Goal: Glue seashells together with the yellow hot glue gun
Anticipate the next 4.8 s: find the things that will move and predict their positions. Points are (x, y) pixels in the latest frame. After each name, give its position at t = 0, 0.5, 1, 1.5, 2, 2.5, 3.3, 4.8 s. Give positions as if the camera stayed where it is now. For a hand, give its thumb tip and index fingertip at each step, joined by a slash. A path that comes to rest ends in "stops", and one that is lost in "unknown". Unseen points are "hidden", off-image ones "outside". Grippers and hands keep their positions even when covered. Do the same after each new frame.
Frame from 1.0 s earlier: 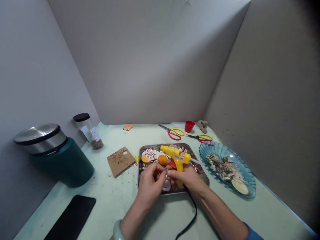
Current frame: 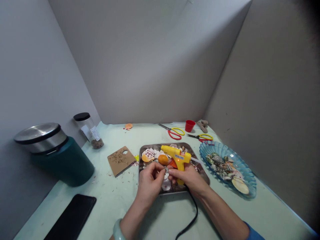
right hand: (167, 170)/(168, 165) (167, 171)/(169, 166) (167, 171)/(169, 165) (167, 172)/(167, 168) (167, 169)/(167, 167) (167, 168)/(168, 167) (167, 170)/(168, 168) (170, 164)/(171, 161)

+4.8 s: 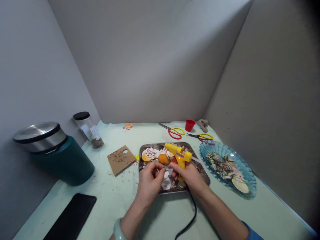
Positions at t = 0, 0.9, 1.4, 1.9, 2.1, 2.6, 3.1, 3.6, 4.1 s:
yellow hot glue gun: (180, 154) (180, 154) (179, 153) (177, 153) (178, 153) (184, 152) (185, 152) (193, 150) (193, 150)
small grey seashell piece: (166, 167) (167, 168) hidden hidden hidden (172, 159) (172, 159) hidden hidden

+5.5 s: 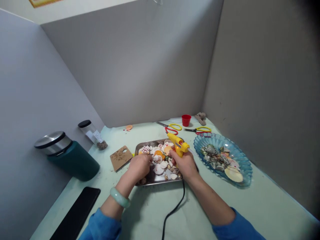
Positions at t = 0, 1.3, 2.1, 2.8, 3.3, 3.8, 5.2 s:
yellow hot glue gun: (178, 143) (169, 149) (169, 153) (170, 156) (163, 160) stops
small grey seashell piece: hidden (160, 160) (159, 160) (146, 154) (141, 152) stops
left hand: (149, 163)/(151, 164) (160, 161)/(157, 162) (156, 160)/(157, 160) (144, 154)/(144, 155) (140, 153)/(140, 155) stops
right hand: (171, 150)/(170, 150) (163, 157)/(163, 158) (161, 160)/(160, 159) (162, 162)/(162, 161) (157, 165)/(158, 165) (157, 165)/(159, 166) (158, 165)/(158, 164)

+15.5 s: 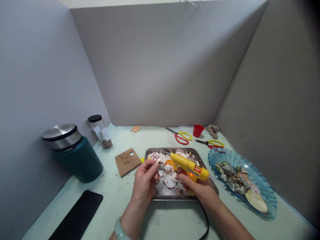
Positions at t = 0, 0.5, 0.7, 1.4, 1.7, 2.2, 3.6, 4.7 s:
yellow hot glue gun: (192, 170) (199, 168) (200, 168) (201, 162) (203, 162) (200, 162) (198, 162) (187, 159)
small grey seashell piece: (158, 161) (180, 173) (180, 173) (182, 168) (183, 167) (183, 168) (181, 168) (174, 169)
left hand: (159, 163)/(157, 164) (179, 175)/(177, 177) (181, 177)/(178, 179) (171, 179)/(173, 179) (176, 181)/(179, 180) (173, 179)/(175, 182) (182, 169)/(176, 168) (175, 171)/(172, 171)

